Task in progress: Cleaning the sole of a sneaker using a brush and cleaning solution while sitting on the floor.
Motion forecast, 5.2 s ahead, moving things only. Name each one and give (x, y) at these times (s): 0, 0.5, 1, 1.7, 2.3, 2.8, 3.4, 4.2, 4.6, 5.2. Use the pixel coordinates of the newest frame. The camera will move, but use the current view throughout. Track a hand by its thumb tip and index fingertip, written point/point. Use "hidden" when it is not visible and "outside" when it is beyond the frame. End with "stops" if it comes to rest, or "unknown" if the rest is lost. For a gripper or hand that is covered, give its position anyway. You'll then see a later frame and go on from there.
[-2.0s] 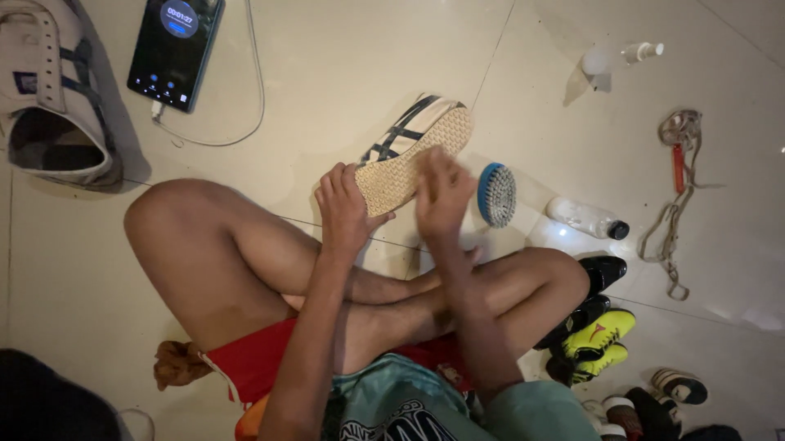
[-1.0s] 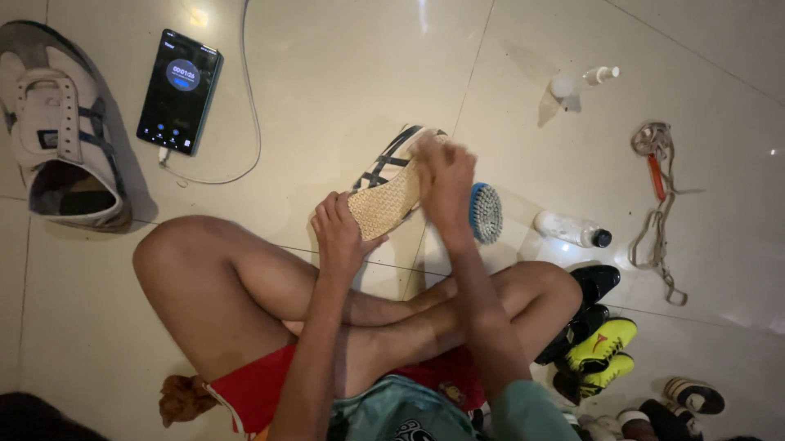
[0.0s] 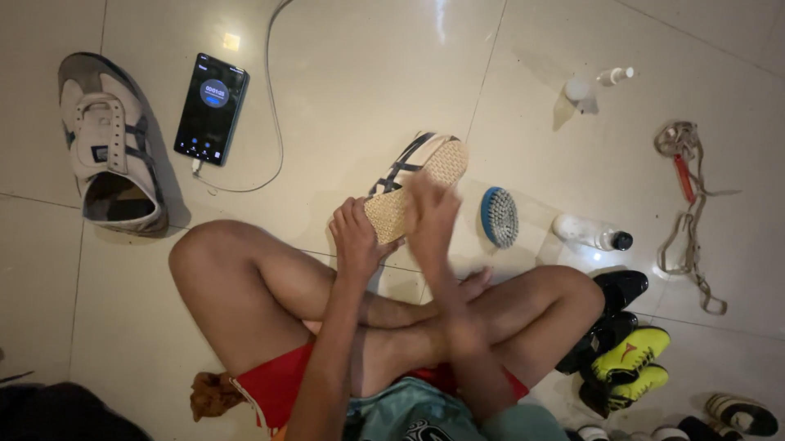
white sneaker with dark stripes and tan sole: (408, 186) (407, 191) (407, 188) (406, 189) (406, 189) (405, 190) (399, 219) stops
wooden scrub brush: (418, 195) (457, 154) (435, 187) (468, 243) (427, 248) (417, 244) (413, 270) (389, 290) (401, 279) (394, 289)
left hand: (400, 247)/(363, 200) (400, 245)/(363, 200) (401, 242)/(362, 198) (344, 250)/(325, 227) (328, 243)/(327, 228) (355, 229)/(348, 218) (364, 229)/(391, 236) stops
right hand: (410, 197)/(415, 172) (450, 157)/(458, 137) (424, 198)/(428, 180) (485, 231)/(485, 219) (428, 240)/(432, 223) (412, 248)/(427, 223) (407, 287)/(420, 260) (390, 303)/(394, 285) (397, 294)/(402, 276) (394, 304)/(395, 289)

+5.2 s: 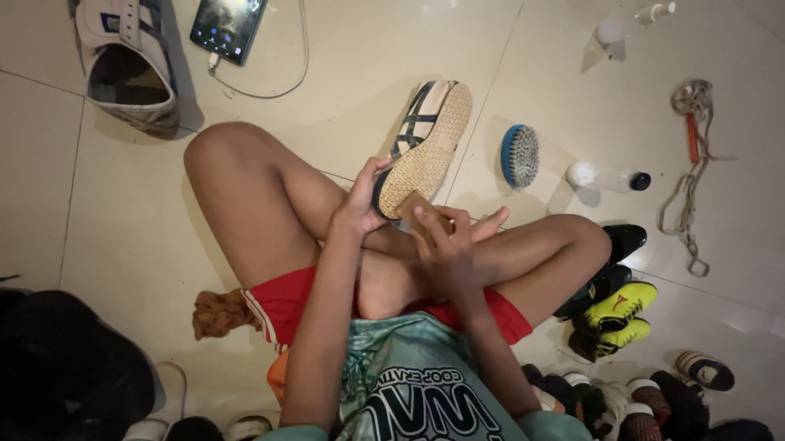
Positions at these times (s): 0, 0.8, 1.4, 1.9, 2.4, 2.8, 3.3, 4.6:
wooden scrub brush: (418, 212) (428, 204) (419, 212) (426, 214) (413, 203) (474, 152) (454, 190) (431, 186)
right hand: (416, 229)/(421, 210) (418, 220)/(430, 198) (418, 232)/(426, 210) (428, 227)/(431, 210) (405, 220)/(412, 198) (462, 163)/(474, 144) (444, 198)/(457, 180) (427, 205)/(431, 192)

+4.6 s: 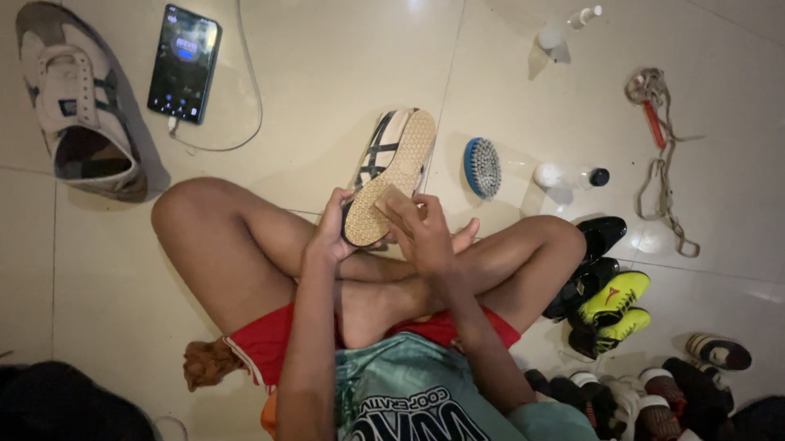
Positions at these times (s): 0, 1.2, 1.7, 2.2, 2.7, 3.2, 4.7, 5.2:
wooden scrub brush: (397, 207) (394, 186) (443, 130) (428, 155) (409, 200) (414, 205) (423, 170) (412, 207)
left hand: (354, 188)/(381, 197) (356, 193)/(383, 204) (354, 190)/(384, 204) (381, 202)/(384, 204) (382, 209)/(387, 217) (393, 211)/(388, 215) (390, 218)/(386, 228) (384, 208)/(385, 231)
right hand: (397, 226)/(398, 213) (393, 195)/(401, 172) (439, 140)/(448, 121) (420, 174)/(424, 146) (420, 196)/(421, 170) (413, 215)/(414, 190) (420, 183)/(426, 156) (406, 219)/(412, 193)

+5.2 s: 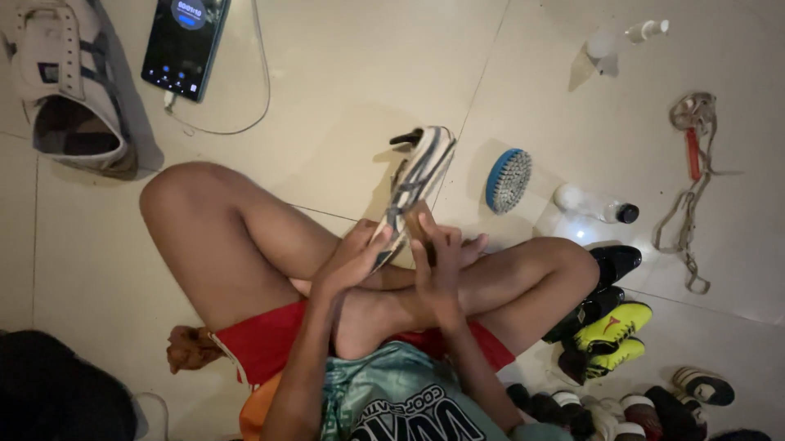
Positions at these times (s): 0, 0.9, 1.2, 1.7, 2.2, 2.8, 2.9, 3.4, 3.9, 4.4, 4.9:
white sneaker with dark stripes and tan sole: (413, 192) (404, 188) (401, 189) (404, 188) (401, 183) (398, 190) (399, 190) (398, 192) (404, 205) (417, 214) (392, 204)
wooden scrub brush: (421, 225) (402, 239) (420, 200) (420, 202) (394, 237) (444, 123) (448, 128) (441, 143) (444, 135) (434, 156) (422, 156)
left hand: (391, 226)/(389, 247) (373, 217)/(382, 234) (375, 217)/(384, 233) (377, 219)/(382, 234) (375, 215)/(384, 233) (379, 221)/(383, 238) (379, 219)/(384, 237) (383, 218)/(385, 230) (414, 151)/(403, 119) (413, 148)/(395, 155) (367, 153)/(342, 149)
right hand: (413, 237)/(422, 210) (397, 255)/(401, 234) (411, 214)/(418, 189) (411, 212)/(417, 188) (393, 252)/(397, 229) (438, 133)/(447, 111) (442, 138)/(449, 116) (433, 154)/(443, 128) (439, 134)/(448, 115) (433, 154)/(439, 133) (427, 162)/(431, 143)

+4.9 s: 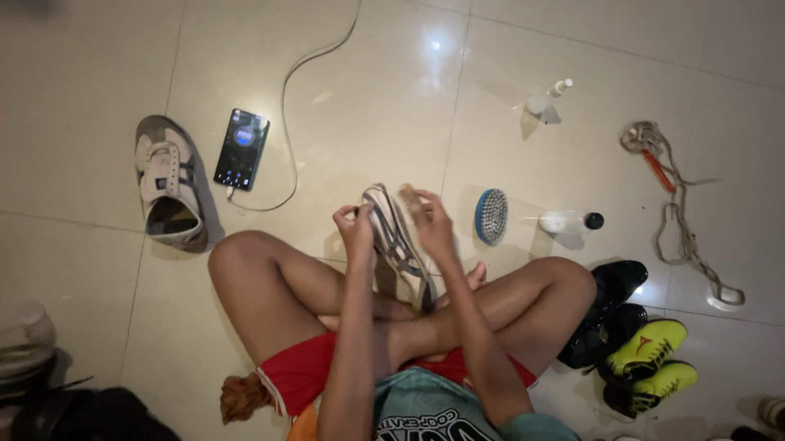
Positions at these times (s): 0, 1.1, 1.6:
white sneaker with dark stripes and tan sole: (397, 247) (369, 226) (369, 226)
wooden scrub brush: (413, 203) (447, 231) (447, 231)
left hand: (369, 206)/(352, 209) (250, 404)/(214, 405) (225, 388)/(226, 388)
right hand: (417, 207)/(419, 193) (394, 282)/(397, 262) (329, 347)/(317, 363)

